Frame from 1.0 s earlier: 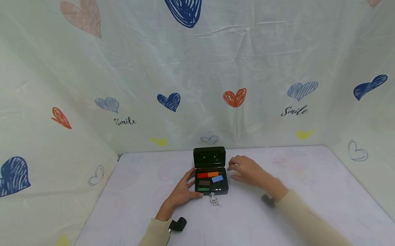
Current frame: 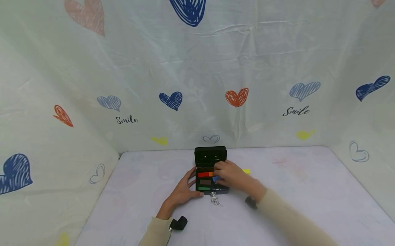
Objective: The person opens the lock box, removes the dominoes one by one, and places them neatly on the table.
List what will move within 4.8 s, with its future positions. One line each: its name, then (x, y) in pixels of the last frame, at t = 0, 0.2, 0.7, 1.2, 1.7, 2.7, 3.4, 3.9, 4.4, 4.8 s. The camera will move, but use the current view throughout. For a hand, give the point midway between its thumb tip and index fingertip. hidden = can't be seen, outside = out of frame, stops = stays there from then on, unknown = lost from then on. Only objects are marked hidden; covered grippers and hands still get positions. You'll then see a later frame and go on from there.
blue domino: (217, 179) (216, 179) (216, 180) (217, 181) (215, 179) (238, 170) (244, 175) stops
right hand: (214, 182) (214, 183) (214, 183) (215, 182) (212, 181) (235, 173) (244, 177) stops

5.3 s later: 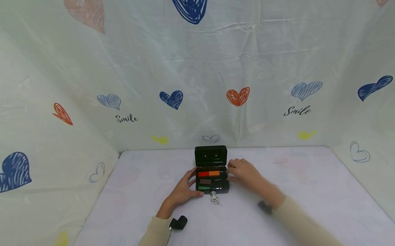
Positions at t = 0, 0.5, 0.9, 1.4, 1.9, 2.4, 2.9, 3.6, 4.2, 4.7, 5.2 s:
green domino: (204, 187) (204, 187) (204, 187) (204, 187) (203, 187) (203, 186) (203, 186) (214, 177) (233, 173) (243, 176) (247, 180)
right hand: (228, 178) (211, 184) (204, 188) (201, 190) (200, 189) (200, 189) (200, 188) (211, 181) (230, 176) (241, 179) (246, 183)

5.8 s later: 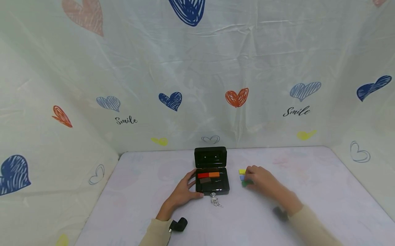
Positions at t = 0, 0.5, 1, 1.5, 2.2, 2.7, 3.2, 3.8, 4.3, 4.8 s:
brown domino: (206, 180) (206, 180) (206, 180) (206, 180) (206, 180) (206, 180) (204, 181) (205, 182) (206, 181) (215, 178)
right hand: (246, 186) (246, 186) (245, 186) (235, 181) (210, 184) (203, 184) (202, 185) (201, 185) (203, 183) (211, 182)

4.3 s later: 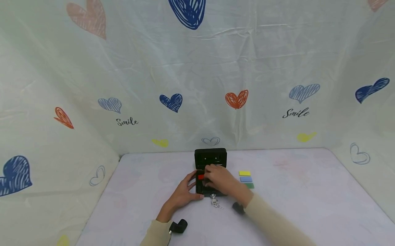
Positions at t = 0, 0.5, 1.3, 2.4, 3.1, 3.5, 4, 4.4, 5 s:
brown domino: (206, 182) (215, 179) (238, 179) (248, 191) stops
right hand: (203, 185) (211, 183) (236, 183) (246, 196) (246, 197) (246, 197) (243, 189) (229, 183) (214, 182)

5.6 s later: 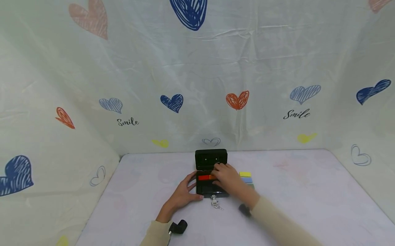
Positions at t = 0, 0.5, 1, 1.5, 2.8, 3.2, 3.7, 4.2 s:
orange domino: (212, 177) (213, 178) (213, 181) (213, 183) (235, 178) (243, 187) (248, 195) (249, 200)
right hand: (211, 182) (211, 182) (210, 182) (210, 184) (235, 180) (243, 188) (250, 197) (249, 202)

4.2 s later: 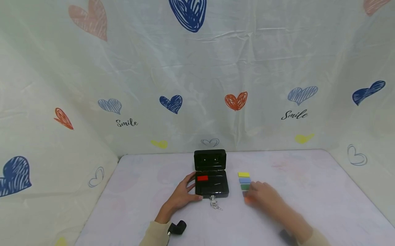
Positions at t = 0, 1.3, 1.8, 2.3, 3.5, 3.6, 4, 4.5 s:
right hand: (248, 202) (233, 191) (213, 184) (203, 183) (200, 185) stops

